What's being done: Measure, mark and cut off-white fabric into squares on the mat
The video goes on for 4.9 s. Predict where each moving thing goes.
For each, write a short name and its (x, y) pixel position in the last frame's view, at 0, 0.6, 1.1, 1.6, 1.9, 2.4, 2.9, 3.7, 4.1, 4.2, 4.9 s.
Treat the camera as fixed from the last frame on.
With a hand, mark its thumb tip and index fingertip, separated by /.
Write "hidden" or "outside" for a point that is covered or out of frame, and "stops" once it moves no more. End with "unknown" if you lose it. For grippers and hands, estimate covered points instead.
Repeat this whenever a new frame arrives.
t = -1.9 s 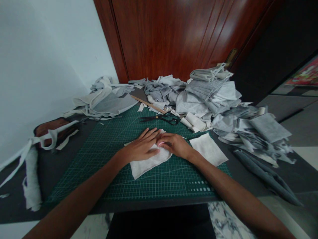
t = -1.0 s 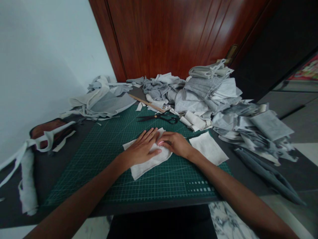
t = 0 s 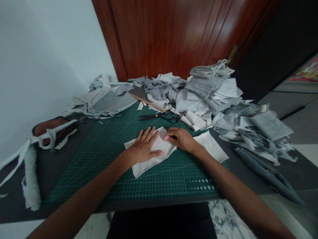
pink tailor's chalk: (167, 138) (161, 142) (162, 141) (163, 141) (164, 139) (166, 139) (166, 139) (164, 141) (165, 137) (167, 134) (162, 141)
right hand: (166, 139)/(164, 140) (159, 144)/(157, 145) (161, 143)/(158, 144) (161, 142)/(159, 144) (163, 141)/(161, 142) (166, 140)/(163, 141) (166, 140)/(164, 140) (163, 142)/(160, 143) (164, 138)/(162, 138) (166, 136)/(165, 136) (163, 143)/(159, 144)

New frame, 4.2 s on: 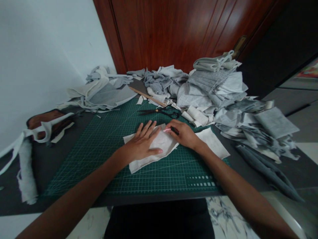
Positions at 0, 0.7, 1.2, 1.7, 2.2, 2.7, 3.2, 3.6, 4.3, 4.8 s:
off-white fabric piece: (150, 147) (148, 149) (148, 149) (148, 149) (148, 149) (148, 149) (148, 149) (148, 148) (147, 145) (159, 142)
pink tailor's chalk: (167, 129) (162, 137) (164, 137) (162, 139) (168, 135) (172, 132) (167, 137) (174, 130) (165, 136) (171, 129)
right hand: (166, 131)/(165, 131) (163, 139)/(159, 140) (163, 138)/(161, 140) (162, 140)/(159, 142) (168, 137)/(165, 137) (172, 133)/(169, 134) (167, 137)/(163, 139) (174, 130)/(171, 132) (165, 138)/(164, 140) (171, 131)/(168, 132)

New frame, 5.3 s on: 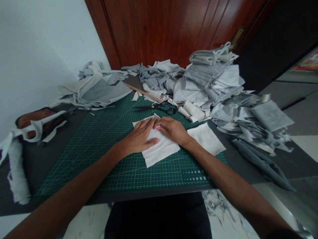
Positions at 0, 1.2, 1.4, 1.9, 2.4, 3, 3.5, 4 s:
off-white fabric piece: (155, 139) (155, 139) (155, 137) (147, 142) (145, 144) (155, 136) (153, 134) (153, 134)
pink tailor's chalk: (158, 127) (170, 120) (171, 118) (160, 138) (165, 134) (165, 124) (160, 132) (156, 135)
left hand: (158, 140)/(156, 120) (157, 140)/(155, 120) (153, 134)/(152, 119) (139, 125)/(139, 115) (134, 130)/(140, 120) (149, 135)/(152, 128) (149, 136)/(155, 126) (158, 147)/(155, 126)
right hand: (157, 128)/(154, 129) (169, 119)/(167, 122) (169, 117)/(168, 119) (159, 140)/(158, 142) (164, 137)/(164, 139) (164, 124)/(163, 126) (157, 133)/(156, 135) (154, 135)/(153, 137)

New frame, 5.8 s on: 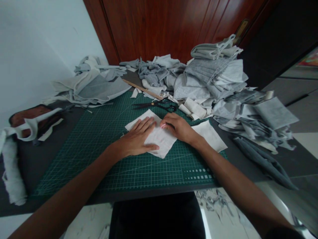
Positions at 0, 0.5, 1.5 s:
pink tailor's chalk: (163, 125) (161, 127) (173, 117)
left hand: (159, 148)/(155, 124) (156, 139)/(156, 124) (150, 130)/(151, 122)
right hand: (161, 126)/(160, 128) (159, 128)/(157, 125) (173, 117)/(172, 118)

